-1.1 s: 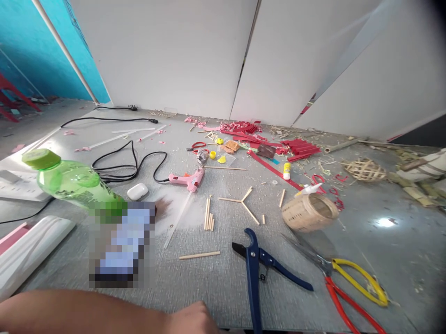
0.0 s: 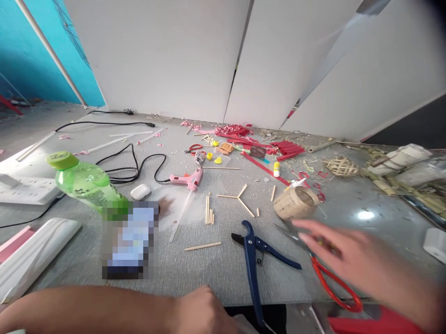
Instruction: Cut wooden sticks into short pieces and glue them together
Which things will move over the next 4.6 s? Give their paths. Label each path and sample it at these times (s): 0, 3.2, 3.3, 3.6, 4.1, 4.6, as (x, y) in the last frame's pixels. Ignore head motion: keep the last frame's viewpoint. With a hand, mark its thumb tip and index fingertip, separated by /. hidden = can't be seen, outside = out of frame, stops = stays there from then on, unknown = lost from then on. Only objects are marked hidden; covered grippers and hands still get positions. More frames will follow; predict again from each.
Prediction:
left hand: outside outside outside outside (230, 301)/(222, 300) (201, 248)/(194, 253)

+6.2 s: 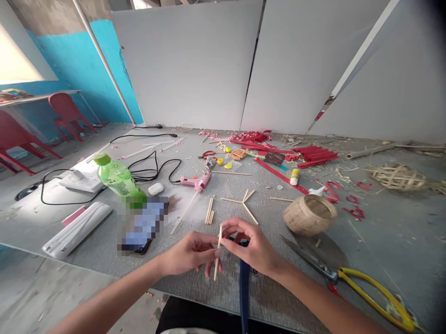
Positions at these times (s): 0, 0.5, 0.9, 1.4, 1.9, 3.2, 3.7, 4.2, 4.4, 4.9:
long wooden stick: (218, 253) (218, 252) (217, 250) (217, 250) (227, 259) (222, 248) (220, 251) (219, 260) stops
short wooden stick piece: (221, 233) (221, 233) (220, 231) (220, 232) (221, 239) (219, 239) (219, 240) (220, 243) (221, 246) (219, 241)
left hand: (226, 252)/(231, 257) (223, 251)/(231, 255) (225, 249)/(231, 252) (224, 250)/(232, 252) (216, 236)/(215, 240) (217, 241)/(223, 241) (221, 246)/(222, 241) (222, 247)/(225, 245) (224, 252)/(226, 248) (225, 246)/(223, 245)
right hand: (221, 241)/(220, 229) (220, 240)/(219, 230) (219, 238)/(217, 227) (219, 235)/(217, 229) (218, 243)/(223, 209) (221, 242)/(216, 243) (219, 246)/(217, 250) (218, 249)/(217, 257) (217, 252)/(221, 261) (217, 251)/(215, 257)

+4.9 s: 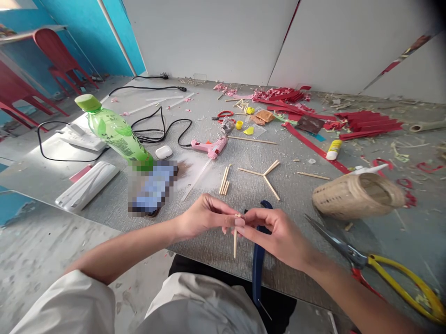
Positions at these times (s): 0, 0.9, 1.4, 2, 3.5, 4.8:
long wooden stick: (236, 238) (242, 234) (242, 232) (244, 233) (234, 210) (233, 211)
short wooden stick piece: (239, 217) (237, 216) (237, 210) (236, 206) (231, 204) (231, 207)
left hand: (248, 224)/(244, 222) (242, 210)/(236, 213) (244, 216)/(239, 213) (246, 213)/(246, 216) (243, 208)/(238, 218) (244, 213)/(240, 220)
right hand: (236, 227)/(233, 231) (233, 220)/(231, 227) (234, 221)/(234, 231) (234, 220)/(235, 229) (235, 217)/(235, 224) (238, 218)/(240, 233)

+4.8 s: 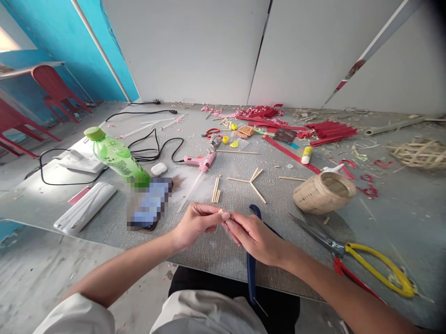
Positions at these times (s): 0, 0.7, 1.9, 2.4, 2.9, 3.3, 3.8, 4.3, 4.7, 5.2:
long wooden stick: (223, 215) (229, 241) (265, 247) (267, 244) (282, 270) (283, 276) (277, 260) (276, 263) (268, 257) (254, 239)
short wooden stick piece: (221, 212) (224, 243) hidden hidden (251, 276) (249, 276) (248, 263) (246, 262) (243, 257) (239, 252)
left hand: (231, 215)/(230, 223) (219, 223)/(211, 269) (255, 274)/(239, 292) (253, 266)/(258, 294) (255, 289)/(248, 295) (253, 286)/(247, 299) (258, 277)/(249, 291) (257, 268)/(249, 289) (251, 274)/(235, 292) (243, 258)/(235, 280)
right hand: (228, 221)/(231, 235) (237, 237)/(238, 234) (247, 256)/(256, 286) (250, 253)/(264, 283) (259, 273)/(259, 289) (257, 274)/(259, 289) (254, 261)/(258, 281) (253, 262)/(257, 280) (245, 262)/(253, 280) (235, 244)/(244, 273)

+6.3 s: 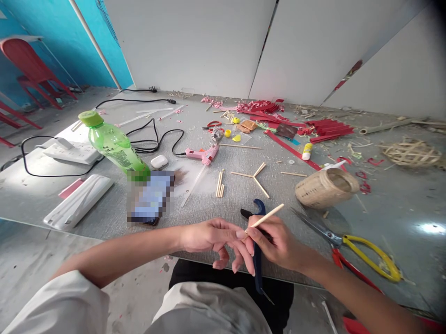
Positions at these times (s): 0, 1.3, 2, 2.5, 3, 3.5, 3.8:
long wooden stick: (264, 219) (238, 195) (240, 200) (241, 200) (244, 205) (247, 205) (248, 206)
left hand: (247, 232)/(250, 257) (243, 211)/(257, 226) (248, 221)/(262, 228) (250, 223)/(263, 240) (253, 226)/(261, 252) (254, 230)/(260, 242) (253, 229)/(257, 245)
right hand: (247, 230)/(251, 248) (241, 218)/(239, 208) (241, 223)/(242, 213) (247, 217)/(237, 210) (245, 221)/(242, 227) (244, 220)/(246, 229) (245, 220)/(246, 231)

